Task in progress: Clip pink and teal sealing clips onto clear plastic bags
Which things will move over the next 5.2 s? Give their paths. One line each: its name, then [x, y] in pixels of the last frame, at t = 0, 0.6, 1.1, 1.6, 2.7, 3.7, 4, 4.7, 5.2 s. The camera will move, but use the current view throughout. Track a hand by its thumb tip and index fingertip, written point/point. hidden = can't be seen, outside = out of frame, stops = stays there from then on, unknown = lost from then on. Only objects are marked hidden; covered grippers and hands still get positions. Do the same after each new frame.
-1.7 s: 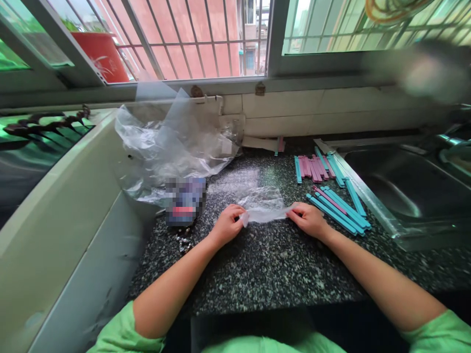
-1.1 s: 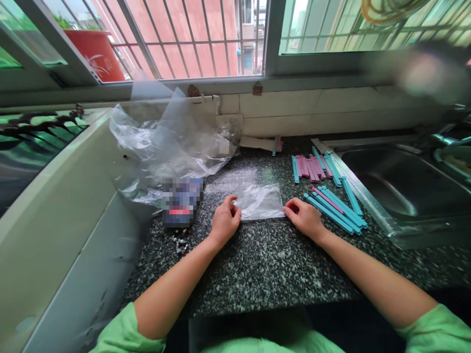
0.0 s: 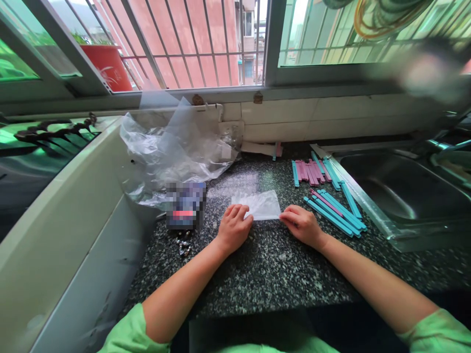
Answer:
small clear plastic bag: [259, 206] [263, 222] [259, 248] [254, 242] [254, 251] [266, 219] [261, 213] [263, 208] [256, 212]
left hand: [250, 219]/[252, 220] [256, 229]/[255, 222] [260, 223]/[258, 218] [252, 219]/[247, 217] [252, 231]/[252, 229] [243, 231]/[249, 230] [242, 217]/[245, 213] [253, 221]/[255, 220] [248, 219]/[249, 209]
right hand: [282, 219]/[277, 217] [287, 216]/[281, 220] [281, 225]/[276, 231] [265, 220]/[270, 224] [274, 219]/[269, 211] [285, 219]/[275, 218] [279, 217]/[280, 220] [281, 213]/[280, 207] [277, 216]/[275, 220]

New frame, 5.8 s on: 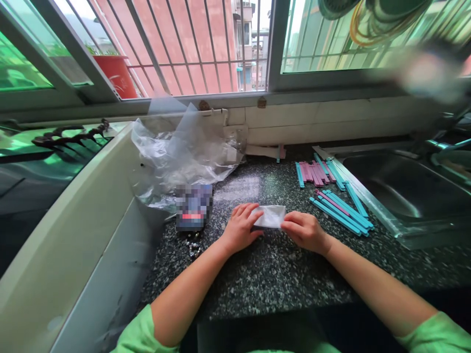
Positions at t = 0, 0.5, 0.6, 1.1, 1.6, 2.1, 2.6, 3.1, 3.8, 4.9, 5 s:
small clear plastic bag: [268, 217] [271, 223] [268, 233] [262, 251] [265, 239] [278, 246] [256, 225] [254, 231] [249, 233] [243, 228] [243, 228]
long pink sealing clip: [333, 204] [333, 204] [333, 204] [333, 204] [333, 204] [333, 204] [333, 204] hidden hidden [281, 195] [280, 193]
left hand: [260, 230]/[262, 216] [259, 224]/[258, 228] [263, 231]/[260, 233] [271, 227]/[264, 233] [270, 240]/[263, 243] [267, 231]/[273, 220] [256, 216]/[256, 215] [256, 216]/[254, 219] [251, 216]/[250, 219] [244, 210]/[241, 212] [245, 210]/[242, 211]
right hand: [285, 226]/[280, 228] [285, 218]/[284, 220] [286, 216]/[287, 219] [275, 228]/[277, 229] [280, 222]/[280, 220] [276, 226]/[279, 228] [260, 241]/[263, 243] [311, 191]/[309, 192] [301, 179]/[301, 177] [288, 198]/[288, 198] [287, 198]/[286, 199]

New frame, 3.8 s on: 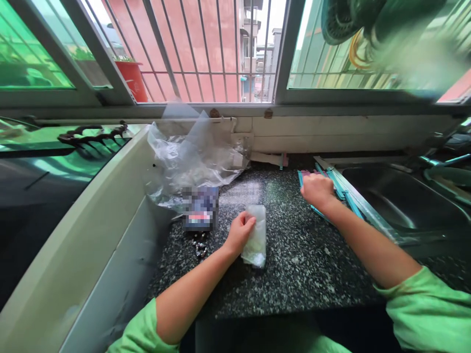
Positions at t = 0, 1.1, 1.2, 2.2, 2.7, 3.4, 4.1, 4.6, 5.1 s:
long pink sealing clip: hidden [285, 200] [285, 198] [267, 214] stops
left hand: [258, 219]/[255, 222] [251, 212]/[248, 214] [252, 213]/[248, 214] [259, 219]/[257, 220] [263, 222]/[261, 223] stops
right hand: [304, 186]/[304, 185] [291, 204]/[291, 204] [291, 204]/[290, 205] [278, 217]/[280, 228] [276, 220]/[277, 233] [275, 224]/[275, 224] stops

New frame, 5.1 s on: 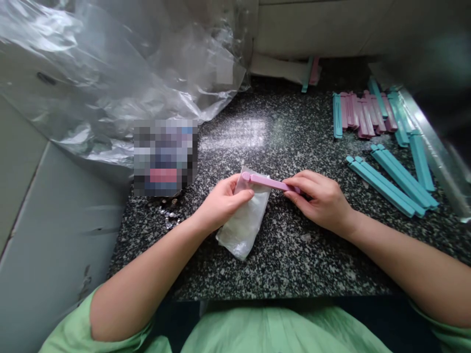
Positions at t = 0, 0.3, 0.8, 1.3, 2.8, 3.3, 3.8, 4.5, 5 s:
small clear plastic bag: [244, 215] [244, 217] [241, 223] [247, 228] [246, 225] [243, 222] [240, 217] [249, 209] [250, 207]
long pink sealing clip: [270, 182] [270, 185] [268, 188] [267, 188] [273, 182] [305, 179] [303, 176] [294, 183] [297, 178]
left hand: [257, 191]/[263, 183] [258, 193]/[263, 184] [250, 173]/[256, 191] [250, 176]/[255, 189] [246, 173]/[253, 183] [237, 169]/[245, 175] [236, 169]/[247, 174] [260, 193]/[248, 151] [259, 189]/[231, 151]
right hand: [287, 192]/[282, 188] [286, 194]/[282, 190] [286, 197]/[279, 195] [289, 194]/[281, 190] [305, 186]/[299, 182] [309, 183]/[311, 176] [304, 180]/[306, 175] [295, 186]/[295, 182] [300, 184]/[301, 177]

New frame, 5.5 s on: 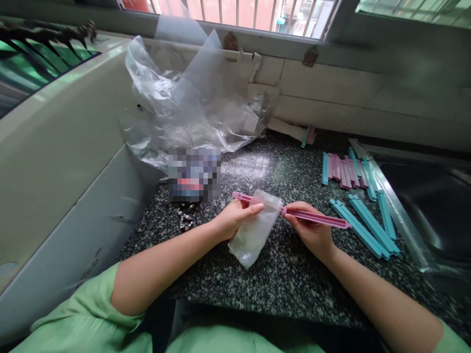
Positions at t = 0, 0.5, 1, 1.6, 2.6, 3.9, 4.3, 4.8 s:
small clear plastic bag: [255, 228] [254, 228] [253, 229] [254, 230] [256, 229] [260, 233] [275, 218] [282, 236]
long pink sealing clip: [285, 211] [284, 211] [283, 211] [266, 207] [262, 206] [268, 208] [282, 193] [280, 198]
left hand: [267, 206]/[268, 208] [264, 202]/[262, 205] [263, 201]/[262, 205] [263, 203]/[264, 208] [268, 214]/[269, 215] [267, 206]/[263, 212] [267, 215]/[262, 222] [273, 209]/[266, 204]
right hand: [286, 215]/[285, 211] [288, 216]/[289, 209] [290, 216]/[289, 211] [289, 220]/[284, 212] [283, 219]/[274, 208] [282, 215]/[281, 216] [293, 204]/[293, 207] [291, 203]/[291, 205]

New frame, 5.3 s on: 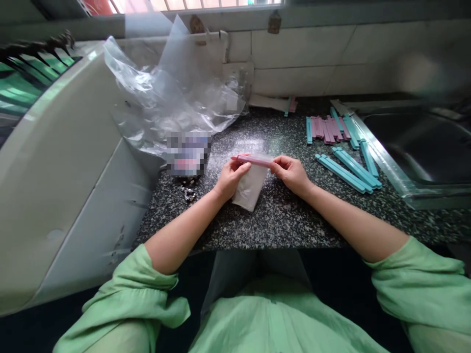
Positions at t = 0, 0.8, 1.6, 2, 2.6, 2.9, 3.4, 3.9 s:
small clear plastic bag: [252, 182] [251, 174] [272, 97] [270, 94] stops
long pink sealing clip: [254, 161] [251, 155] [285, 103] [286, 94] [284, 99] stops
left hand: [252, 162]/[251, 158] [248, 152]/[247, 154] [264, 110]/[253, 99] [269, 105]/[261, 91] [257, 116]/[259, 114] [247, 125]/[250, 121] [242, 131]/[242, 125] [235, 117]/[238, 114]
right hand: [267, 163]/[270, 168] [267, 161]/[267, 154] [284, 112]/[289, 115] [284, 104]/[290, 107] [280, 105]/[283, 109] [269, 117]/[272, 120] [248, 82]/[248, 82] [253, 112]/[249, 112]

